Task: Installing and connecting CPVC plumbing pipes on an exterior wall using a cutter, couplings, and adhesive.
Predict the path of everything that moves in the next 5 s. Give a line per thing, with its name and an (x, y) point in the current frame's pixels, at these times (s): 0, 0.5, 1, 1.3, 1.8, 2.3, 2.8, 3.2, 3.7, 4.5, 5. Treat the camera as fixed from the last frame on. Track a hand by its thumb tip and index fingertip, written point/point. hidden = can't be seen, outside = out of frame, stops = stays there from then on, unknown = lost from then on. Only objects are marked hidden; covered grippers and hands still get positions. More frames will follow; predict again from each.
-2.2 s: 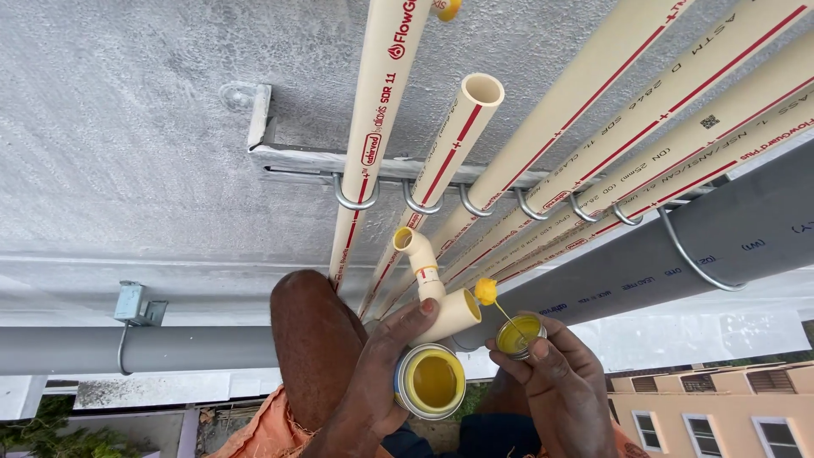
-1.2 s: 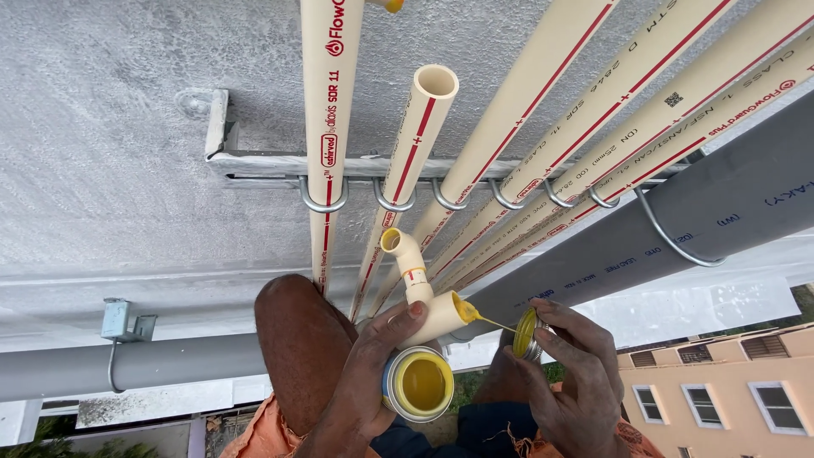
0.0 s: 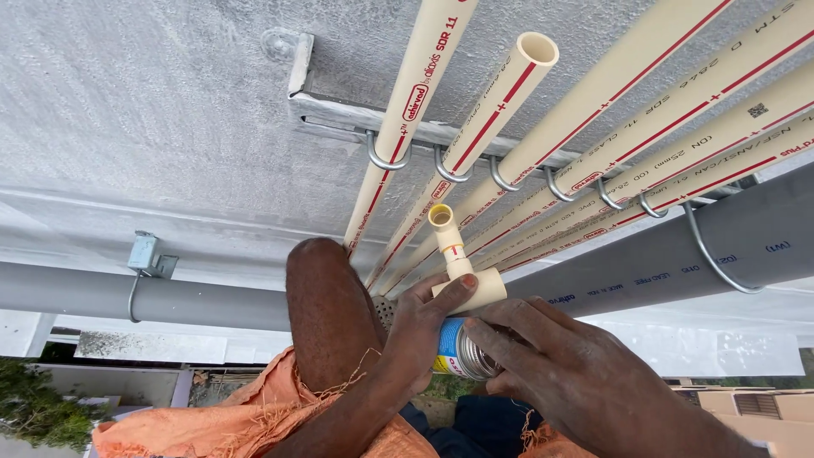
cream CPVC tee and elbow fitting: (459, 270) (467, 266) (490, 268) (512, 281) (508, 279) (508, 277) (519, 282) (570, 264) (666, 92) (635, 6) (645, 13)
blue solvent cement can: (458, 349) (467, 343) (524, 358) outside (805, 147) (803, 152) outside stops
metal can lid with dauber: (478, 350) (533, 335) (577, 362) hidden hidden hidden hidden outside outside outside hidden
left hand: (467, 281)/(475, 285) (470, 274)/(483, 289) (500, 275)/(509, 289) (523, 290)/(527, 312) (518, 286)/(523, 306) (517, 286)/(524, 303) (529, 291)/(532, 310) (577, 287)/(566, 282) outside outside outside
right hand: (490, 403)/(472, 333) (485, 397)/(499, 310) (526, 374)/(556, 344) outside outside outside outside (612, 312)/(570, 260) (629, 124)/(679, 109) (597, 46)/(637, 42) (615, 38)/(651, 45)

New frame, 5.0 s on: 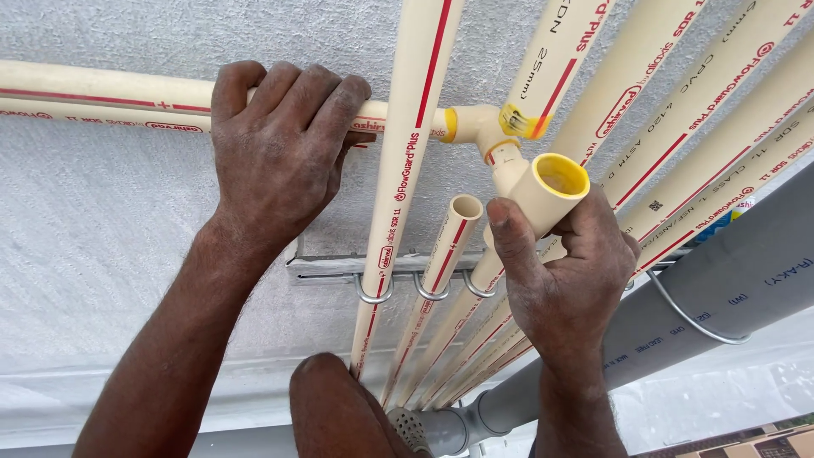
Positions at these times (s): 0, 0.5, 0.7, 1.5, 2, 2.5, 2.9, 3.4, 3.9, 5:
cream CPVC tee and elbow fitting: (514, 176) (518, 161) (515, 186) (485, 213) (485, 219) (493, 187) (493, 181) (491, 180) (483, 216) (492, 184)
thin CPVC pipe with glued end: (203, 104) (208, 101) (209, 112) (212, 117) (216, 113) (224, 113) (230, 107) (241, 110) (59, 48) (59, 48)
left hand: (359, 112)/(351, 89) (355, 118)/(351, 102) (364, 127)/(356, 108) (387, 132)/(364, 107) (382, 123)/(362, 107) (385, 119)/(364, 100) (380, 148)/(365, 107) (382, 143)/(362, 115) (651, 9)/(616, 19) outside/(592, 2)
right hand: (495, 199)/(529, 191) (479, 176)/(514, 187) (465, 202)/(518, 170) (448, 258)/(503, 134) (437, 258)/(491, 134) (459, 225)/(478, 117) (457, 215)/(477, 122) (458, 210)/(468, 133) (417, 200)/(442, 166) (425, 158)/(452, 145)

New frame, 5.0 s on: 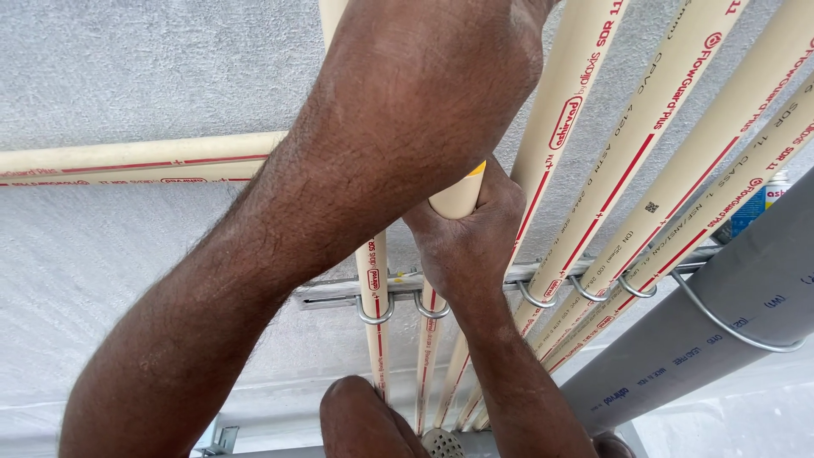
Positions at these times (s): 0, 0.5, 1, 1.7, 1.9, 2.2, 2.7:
cream CPVC tee and elbow fitting: (458, 197) (445, 184) (450, 165) (465, 164) (476, 167) (484, 158) (472, 161)
thin CPVC pipe with glued end: (153, 155) (153, 155) (153, 155) (153, 155) (153, 155) (153, 155) (84, 136)
wide CPVC pipe with glued end: hidden (474, 42) (499, 26) (504, 59) (517, 64) (499, 91) (446, 55)
left hand: (525, 20)/(520, 25) outside outside outside outside outside outside
right hand: (390, 180)/(419, 164) (408, 194)/(422, 117) (374, 156)/(425, 115) (426, 193)/(430, 133) (428, 191)/(434, 139) (418, 179)/(442, 149) (408, 206)/(443, 144)

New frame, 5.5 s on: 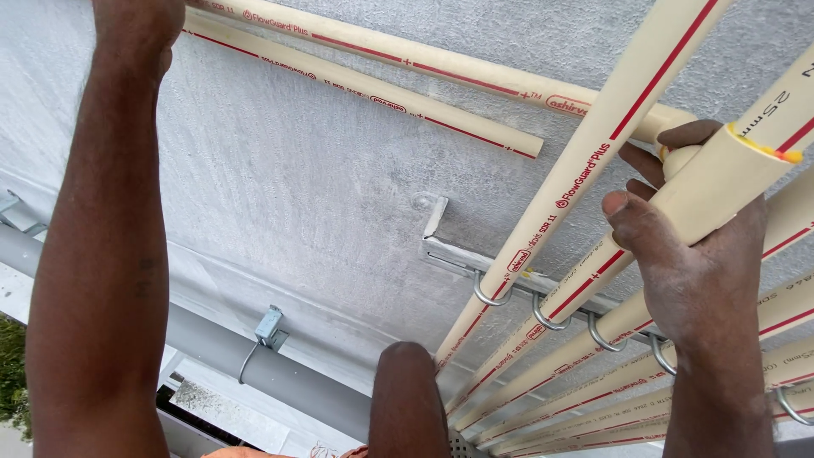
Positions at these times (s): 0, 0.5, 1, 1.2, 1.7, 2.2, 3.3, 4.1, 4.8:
cream CPVC tee and elbow fitting: (706, 181) (679, 157) (660, 159) (661, 147) (672, 175) (672, 191) (668, 205) (672, 194) (688, 180)
thin CPVC pipe with glued end: hidden (388, 37) (385, 21) stops
wide CPVC pipe with glued end: (778, 108) (778, 108) (778, 108) (778, 108) (778, 108) (760, 109) outside (781, 85) (794, 51)
right hand: (605, 200)/(661, 135) (612, 170)/(697, 139) (719, 203)/(678, 145) (721, 197)/(672, 139) outside outside outside outside outside

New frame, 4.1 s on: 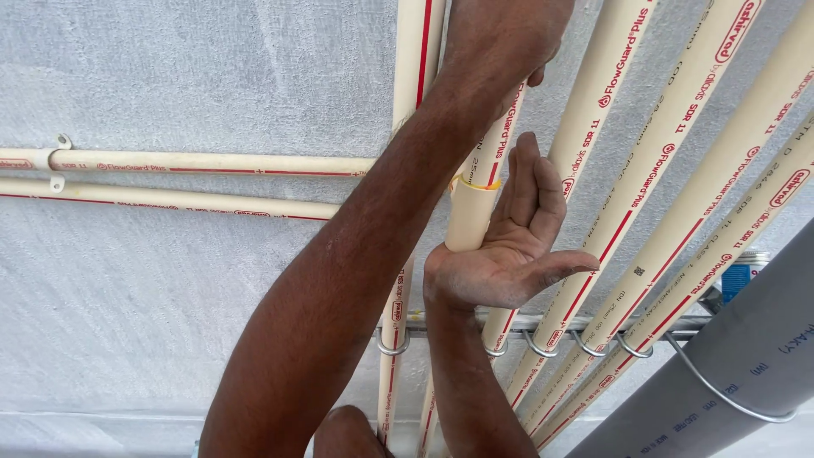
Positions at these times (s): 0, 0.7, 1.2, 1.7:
cream CPVC tee and elbow fitting: (469, 214) (470, 203) (486, 205) (503, 206)
wide CPVC pipe with glued end: (496, 137) (500, 116) (520, 97) (545, 73)
left hand: outside/(571, 32) (569, 2)/(550, 49) (598, 71)/(588, 49) outside
right hand: (595, 265)/(551, 164) (589, 259)/(550, 162) outside/(685, 408) unknown

